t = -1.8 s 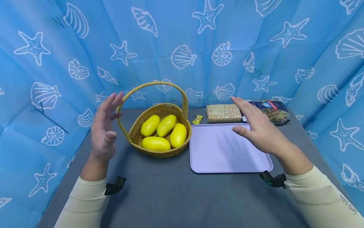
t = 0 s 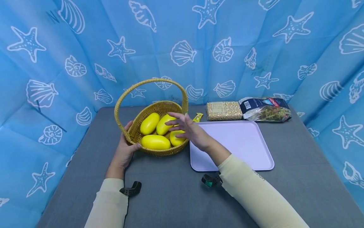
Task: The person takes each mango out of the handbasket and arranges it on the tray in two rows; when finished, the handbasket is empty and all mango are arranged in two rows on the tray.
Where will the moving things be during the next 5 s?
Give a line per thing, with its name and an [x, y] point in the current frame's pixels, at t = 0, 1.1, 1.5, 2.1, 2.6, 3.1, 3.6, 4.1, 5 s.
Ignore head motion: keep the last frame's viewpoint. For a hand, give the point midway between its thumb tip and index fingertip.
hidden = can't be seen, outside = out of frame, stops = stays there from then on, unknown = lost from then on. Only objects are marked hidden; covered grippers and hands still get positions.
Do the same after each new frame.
yellow mango: [155, 142] [153, 142] [153, 142] [155, 135] [170, 128] [190, 126] [208, 124] [210, 129] [210, 130]
right hand: [180, 114] [155, 141] [156, 139] [160, 134] [175, 128] [194, 124] [212, 122] [215, 128] [216, 126]

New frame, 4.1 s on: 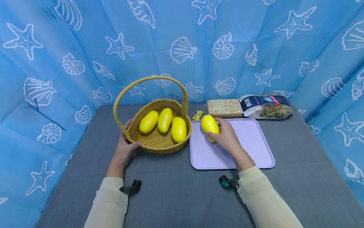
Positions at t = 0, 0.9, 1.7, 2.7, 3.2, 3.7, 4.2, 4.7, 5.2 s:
yellow mango: [179, 129] [179, 129] [179, 129] [179, 129] [179, 129] [172, 127] [169, 128] [166, 124] [166, 120]
right hand: [215, 125] [216, 124] [222, 109] [203, 114] [182, 110] [167, 120] [167, 128] [168, 124] [169, 119]

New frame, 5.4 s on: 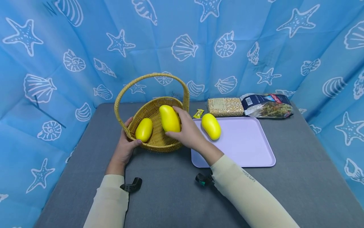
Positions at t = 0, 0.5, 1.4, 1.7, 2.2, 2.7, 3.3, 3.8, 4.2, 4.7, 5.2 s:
yellow mango: [170, 120] [179, 124] [213, 122] [224, 117] [234, 119] [235, 125] stops
right hand: [173, 119] [183, 125] [218, 122] [229, 117] [239, 118] [239, 125] [239, 124] [238, 124] [239, 125] [239, 124] [245, 113]

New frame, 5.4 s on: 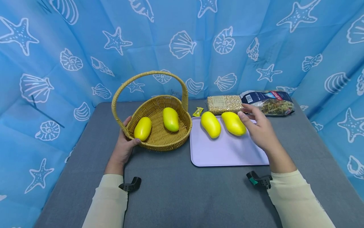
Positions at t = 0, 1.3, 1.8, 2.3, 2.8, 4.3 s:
yellow mango with greenish tip: [171, 120] [171, 120] [171, 120] [171, 120] [168, 117] [158, 116]
right hand: [244, 108] [206, 121] [179, 121] [167, 112] [166, 112] [161, 114]

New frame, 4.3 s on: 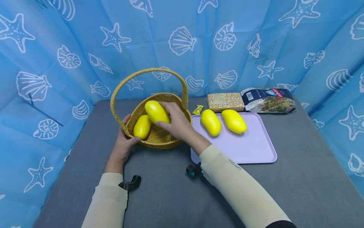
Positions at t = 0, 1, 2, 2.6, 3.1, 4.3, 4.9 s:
yellow mango with greenish tip: [158, 114] [186, 131] [212, 147] stops
right hand: [161, 112] [190, 130] [217, 144] [217, 144] [217, 145] [217, 121] [197, 107]

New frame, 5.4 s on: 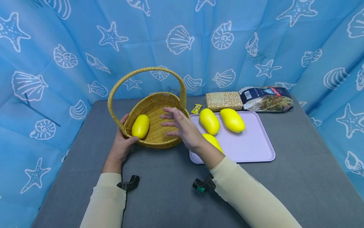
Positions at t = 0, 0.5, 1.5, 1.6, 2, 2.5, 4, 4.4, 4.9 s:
yellow mango: [140, 127] [140, 127] [140, 127] [140, 127] [144, 128] [146, 126] [161, 121] [185, 128] [213, 134]
right hand: [171, 109] [159, 105] [141, 124] [141, 126] [142, 128] [148, 122] [168, 119] [192, 126] [220, 132]

